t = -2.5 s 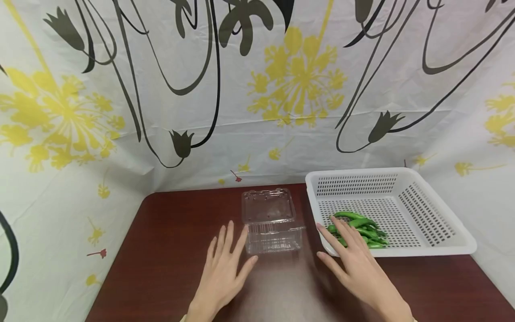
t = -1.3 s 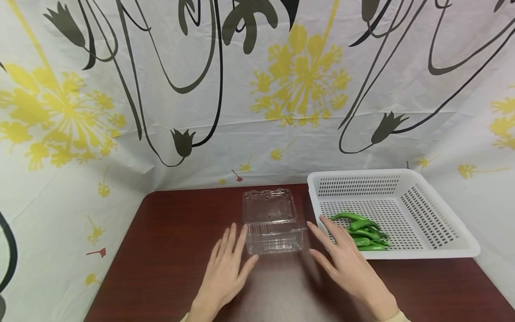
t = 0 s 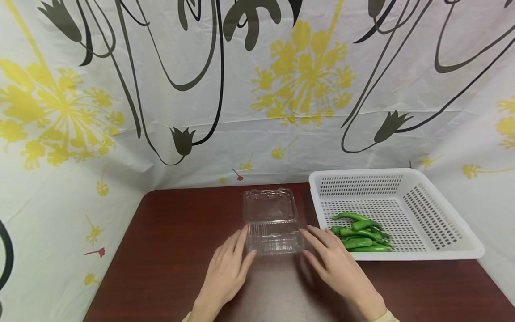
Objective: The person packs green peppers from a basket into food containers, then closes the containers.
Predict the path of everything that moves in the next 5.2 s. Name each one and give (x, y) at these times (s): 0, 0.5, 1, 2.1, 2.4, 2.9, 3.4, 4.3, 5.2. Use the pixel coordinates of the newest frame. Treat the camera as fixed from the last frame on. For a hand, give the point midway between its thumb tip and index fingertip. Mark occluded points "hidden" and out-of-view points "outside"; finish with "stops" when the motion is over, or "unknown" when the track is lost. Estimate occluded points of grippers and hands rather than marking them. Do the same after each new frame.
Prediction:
left hand: (255, 239) (253, 242) (253, 245) (253, 248) (253, 250) (254, 252) (254, 254) (252, 253) (248, 244)
right hand: (307, 241) (309, 243) (310, 245) (306, 249) (305, 251) (306, 254) (307, 257) (304, 262) (305, 262)

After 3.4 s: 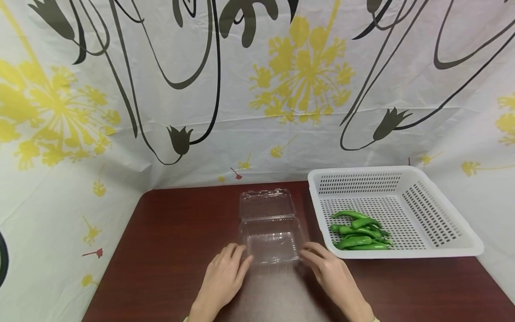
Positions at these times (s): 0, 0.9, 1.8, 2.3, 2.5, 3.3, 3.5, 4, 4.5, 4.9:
left hand: (253, 254) (251, 252) (246, 244) stops
right hand: (306, 256) (304, 261) (304, 262) (303, 262) (303, 261) (313, 249) (316, 246) (323, 240) (331, 235) (335, 233)

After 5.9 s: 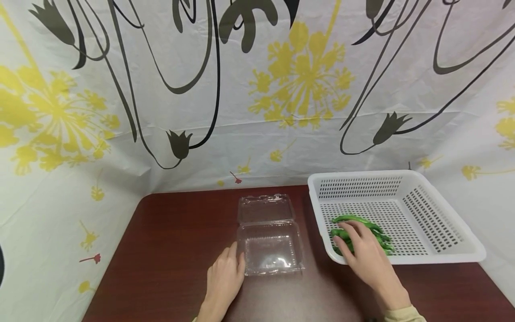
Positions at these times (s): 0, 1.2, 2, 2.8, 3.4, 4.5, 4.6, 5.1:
green pepper: hidden hidden hidden (358, 235) (357, 234) (358, 227) (358, 224) (354, 218)
right hand: (342, 232) (345, 234) (344, 233) (348, 236) (347, 236) (347, 222) (347, 220) (345, 210)

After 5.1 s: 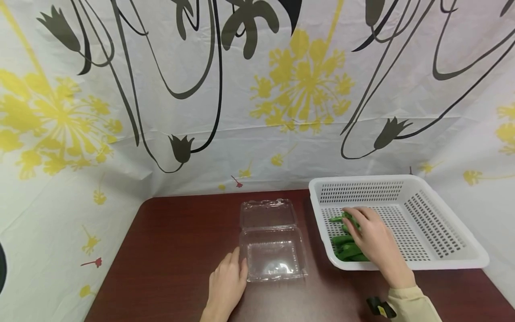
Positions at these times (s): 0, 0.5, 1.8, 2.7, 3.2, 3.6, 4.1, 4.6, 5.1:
green pepper: (356, 223) (354, 221) (342, 219) (328, 222) (321, 222) (316, 225) (309, 229) (303, 232) (299, 236)
right hand: (347, 214) (348, 211) (333, 210) (323, 214) (317, 216) (313, 219) (305, 224) (299, 227) (294, 232)

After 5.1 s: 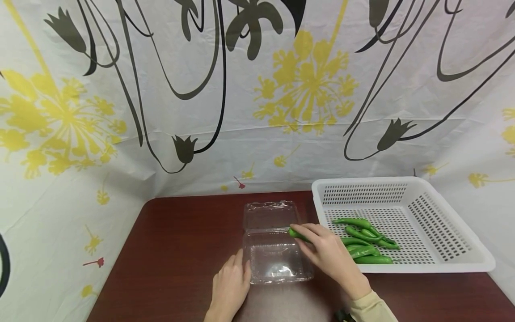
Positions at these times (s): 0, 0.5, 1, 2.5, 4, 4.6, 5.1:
green pepper: (303, 237) (299, 240) (296, 243) (291, 251) (288, 259) (286, 263) (283, 267)
right hand: (297, 233) (295, 237) (292, 239) (289, 248) (286, 257) (283, 262) (281, 269)

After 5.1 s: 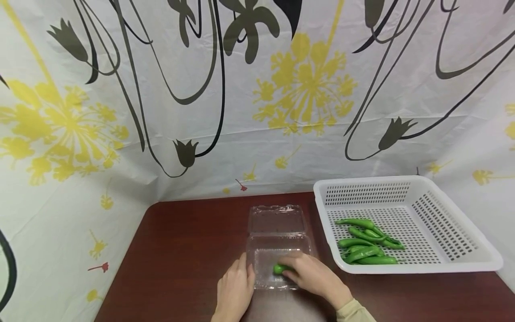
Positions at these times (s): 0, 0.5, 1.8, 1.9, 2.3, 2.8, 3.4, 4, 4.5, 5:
green pepper: (286, 269) (285, 270) (285, 277) stops
right hand: (285, 271) (283, 271) (287, 278) (287, 278) (287, 281) (285, 277) (288, 258) (292, 254) (304, 244) (314, 238)

